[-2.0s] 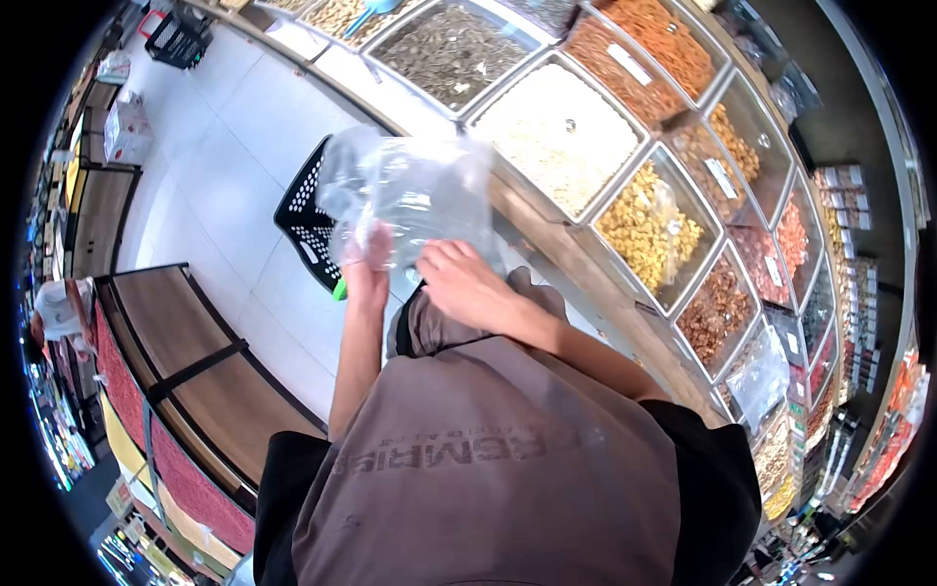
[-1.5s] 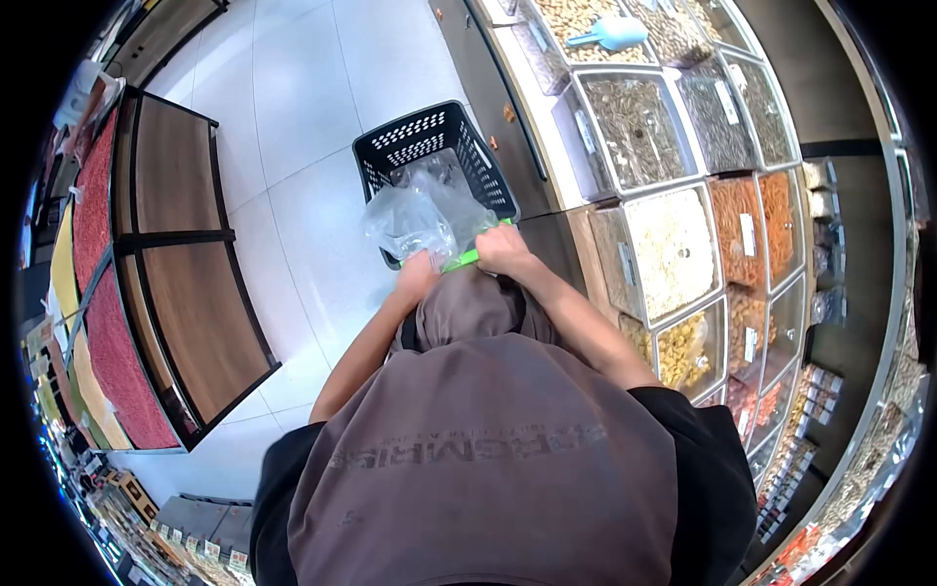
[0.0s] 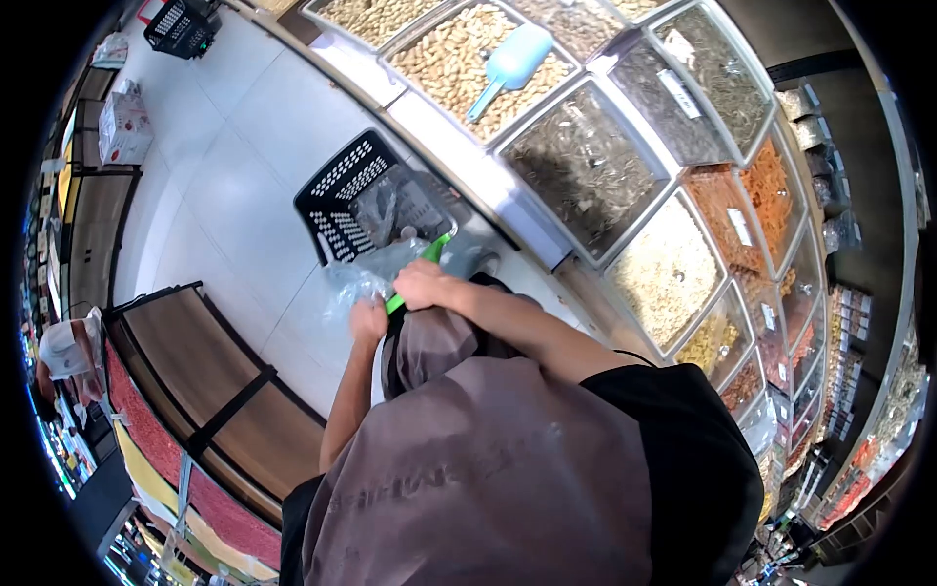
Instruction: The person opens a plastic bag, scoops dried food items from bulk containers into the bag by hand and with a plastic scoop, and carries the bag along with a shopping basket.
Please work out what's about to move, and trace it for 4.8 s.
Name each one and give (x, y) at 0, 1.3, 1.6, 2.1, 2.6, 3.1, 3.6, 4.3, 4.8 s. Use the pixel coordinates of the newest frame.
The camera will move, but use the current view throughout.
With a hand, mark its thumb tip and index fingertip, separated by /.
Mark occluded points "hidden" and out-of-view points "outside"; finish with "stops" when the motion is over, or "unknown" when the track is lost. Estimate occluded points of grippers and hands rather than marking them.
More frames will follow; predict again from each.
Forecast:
black shopping basket with green handle: (373, 212) (348, 201) (348, 201) (348, 201) (346, 195) (327, 208) (344, 211) (364, 205) (364, 205)
empty clear plastic bag: (373, 278) (429, 162) (657, 211) (679, 286) (683, 274) stops
clear plastic bag for sunflower seeds: (387, 205) (387, 205) (387, 205) (387, 205) (387, 205) (387, 205) (387, 205) (387, 205) (428, 264)
left hand: (379, 293)/(374, 307) (438, 202)/(447, 177) (527, 232)/(542, 216) (435, 185)/(441, 177) (377, 254)/(376, 251) (396, 194)/(399, 199) (416, 159)/(410, 153) (357, 254)/(355, 258) (375, 250)/(377, 251)
right hand: (411, 299)/(413, 292) (515, 151)/(478, 138) (707, 255)/(710, 241) (704, 309)/(699, 322) (419, 184)/(435, 189) (381, 153)/(383, 158) (378, 121)/(389, 116) (391, 230)/(396, 220) (390, 246)/(391, 248)

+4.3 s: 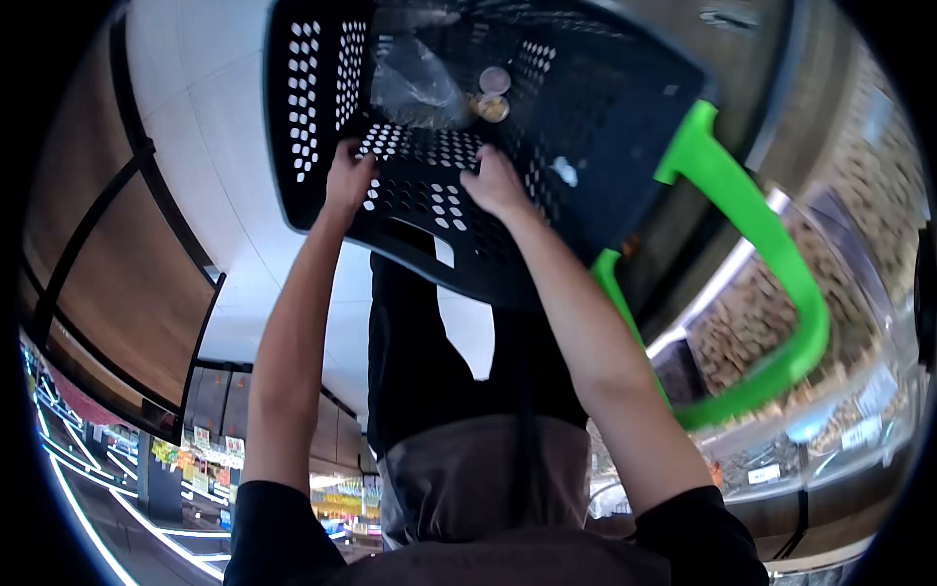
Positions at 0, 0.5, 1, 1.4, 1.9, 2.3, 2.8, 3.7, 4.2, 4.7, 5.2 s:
clear plastic bag for sunflower seeds: (414, 85) (424, 110) (392, 181) (374, 365) (524, 385) (714, 578) (794, 537) (835, 423) (836, 444) (831, 453) outside
clear square bin lid: (706, 437) (706, 437) (706, 437) (706, 437) (706, 437) (706, 437) (703, 451) (693, 509) (644, 489) (640, 488) (671, 554)
left hand: (372, 154)/(361, 146) (396, 128)/(397, 128) (357, 178)/(354, 157) (366, 319)/(388, 295) (511, 417)/(533, 390) outside/(737, 581) (784, 563)/(808, 526) (812, 451)/(805, 412) (812, 467)/(807, 433) (797, 478)/(797, 445) outside/(730, 577)
right hand: (465, 173)/(482, 152) (430, 163)/(428, 164) (384, 270)/(383, 267) (382, 514)/(381, 509) (548, 580)/(568, 563) (636, 512)/(641, 501) (705, 461)/(707, 455) (687, 505)/(683, 504) (639, 483)/(637, 486) (635, 477)/(631, 478) (709, 545)/(735, 540)

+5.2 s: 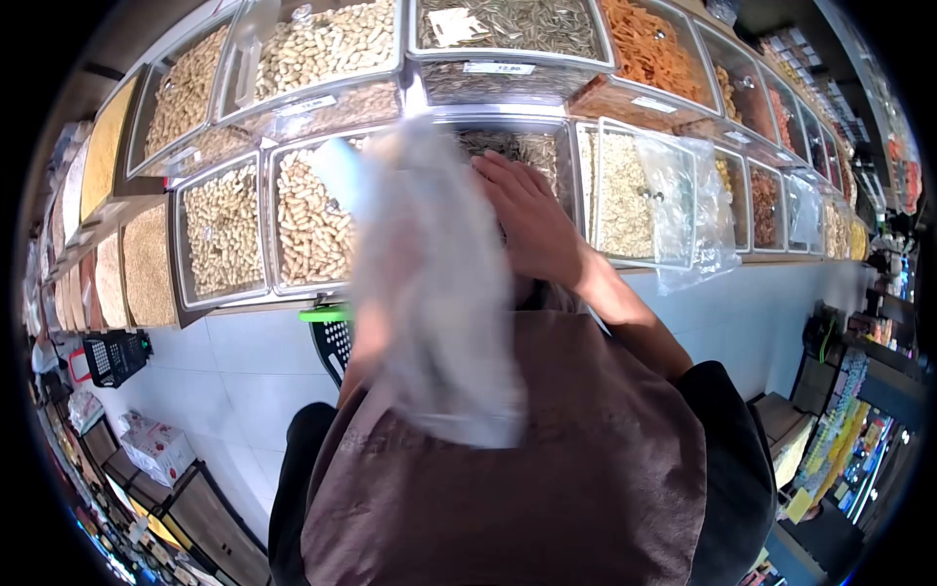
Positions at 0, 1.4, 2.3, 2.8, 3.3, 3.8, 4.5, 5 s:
clear plastic bag for sunflower seeds: (436, 278) (519, 197) (509, 195) (510, 182) (505, 177) (503, 142) (334, 228) (284, 207)
left hand: (464, 248)/(458, 212) (480, 236)/(486, 230) (461, 233)/(457, 232) (410, 181)/(411, 180) (435, 187)/(428, 185) (365, 131)/(377, 115) (308, 406)/(264, 360) (325, 248)/(329, 230)
right hand: (479, 242)/(475, 177) (512, 254)/(504, 230) (555, 190)/(549, 187) (629, 153)/(622, 147) (604, 155)/(604, 138) (650, 135)/(642, 124) (394, 115)/(387, 112) (546, 201)/(544, 196)

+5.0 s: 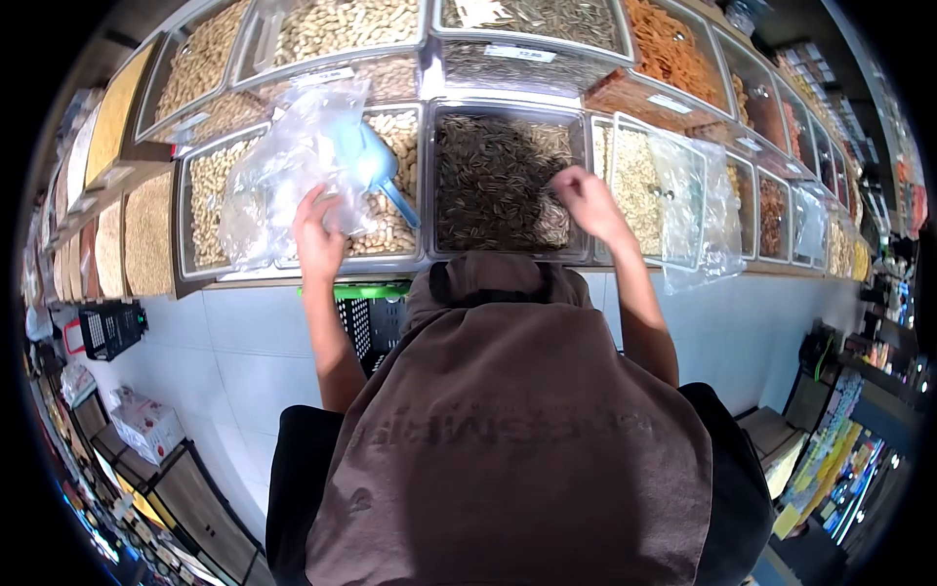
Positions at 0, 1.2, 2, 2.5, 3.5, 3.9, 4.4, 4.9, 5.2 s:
empty clear plastic bag: (698, 211) (698, 211) (698, 211) (698, 211) (713, 214) (770, 183) (684, 202) (655, 192) (648, 198)
clear plastic bag for sunflower seeds: (293, 176) (281, 197) stops
clear square bin lid: (659, 190) (543, 171) (511, 173) (510, 174) stops
left hand: (331, 219)/(337, 201) (475, 190)/(455, 151) (467, 192)/(457, 157) (472, 193)/(464, 157) (475, 202)/(474, 167) (521, 204)/(498, 185) (661, 245)/(667, 211) (633, 279)/(630, 257) (535, 324)/(530, 321)
right hand: (559, 187)/(557, 182) (545, 163)/(556, 167) (505, 164)/(519, 165) (507, 167)/(517, 170) (686, 239)/(692, 229) (784, 220)/(779, 220) (688, 262)/(687, 243) (676, 221)/(687, 195) (669, 250)/(676, 230)

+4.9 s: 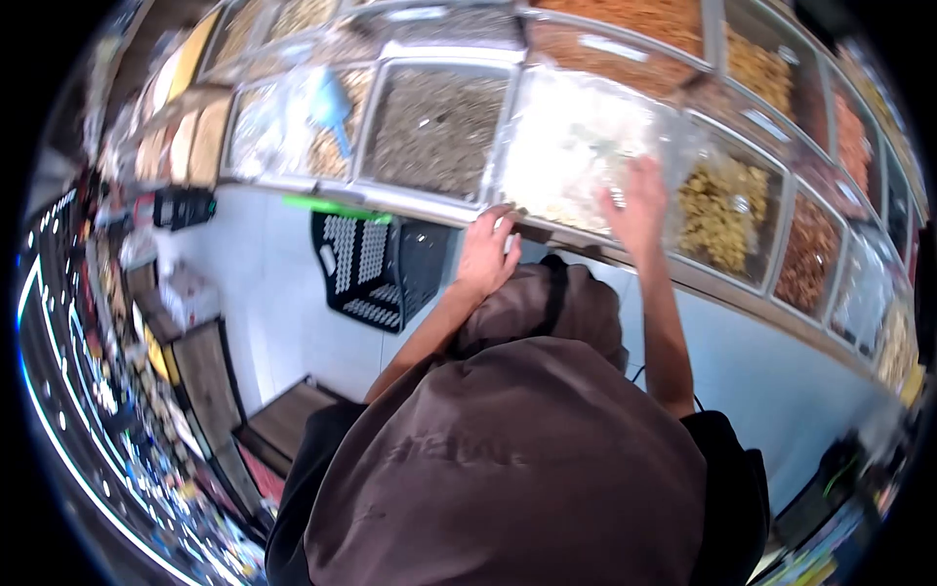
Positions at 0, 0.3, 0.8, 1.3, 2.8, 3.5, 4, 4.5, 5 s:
black shopping basket with green handle: (375, 267) (375, 267) (342, 268) (334, 273) (397, 373) (421, 347) (437, 328) (469, 352) (523, 379)
left hand: (516, 240)/(516, 214) (437, 268)/(439, 266) (302, 196)/(312, 198) (317, 190)/(320, 197) (405, 411)/(400, 410) (371, 398)/(372, 390) (386, 404)/(385, 399) (384, 396)/(389, 389) (440, 384)/(447, 375)
right hand: (608, 190)/(634, 161) (567, 216)/(578, 190) (537, 322)/(546, 316) (510, 417)/(511, 416) (460, 459)/(464, 456) (391, 411)/(399, 404) (413, 419)/(417, 418) (410, 422)/(414, 423) (447, 405)/(454, 408)

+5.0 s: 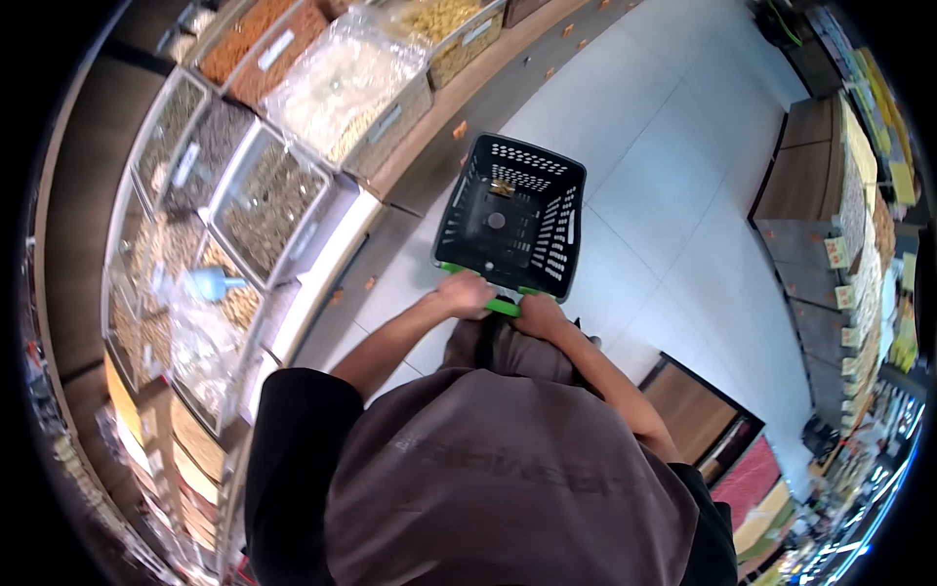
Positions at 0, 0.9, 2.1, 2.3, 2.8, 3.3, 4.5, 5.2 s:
black shopping basket with green handle: (512, 217) (524, 186) (590, 87) (594, 67) (616, 29) (653, 12) outside outside
left hand: (484, 311)/(478, 299) (496, 257)/(494, 226) (542, 133)/(538, 128) (553, 108)/(550, 105) (589, 57)/(587, 58) (624, 24)/(620, 25) (679, 0)/(677, 2) outside
right hand: (514, 317)/(525, 314) (520, 256)/(530, 256) (561, 141)/(570, 148) (574, 113)/(582, 121) (605, 67)/(614, 75) (639, 34)/(644, 43) (692, 7)/(694, 14) outside

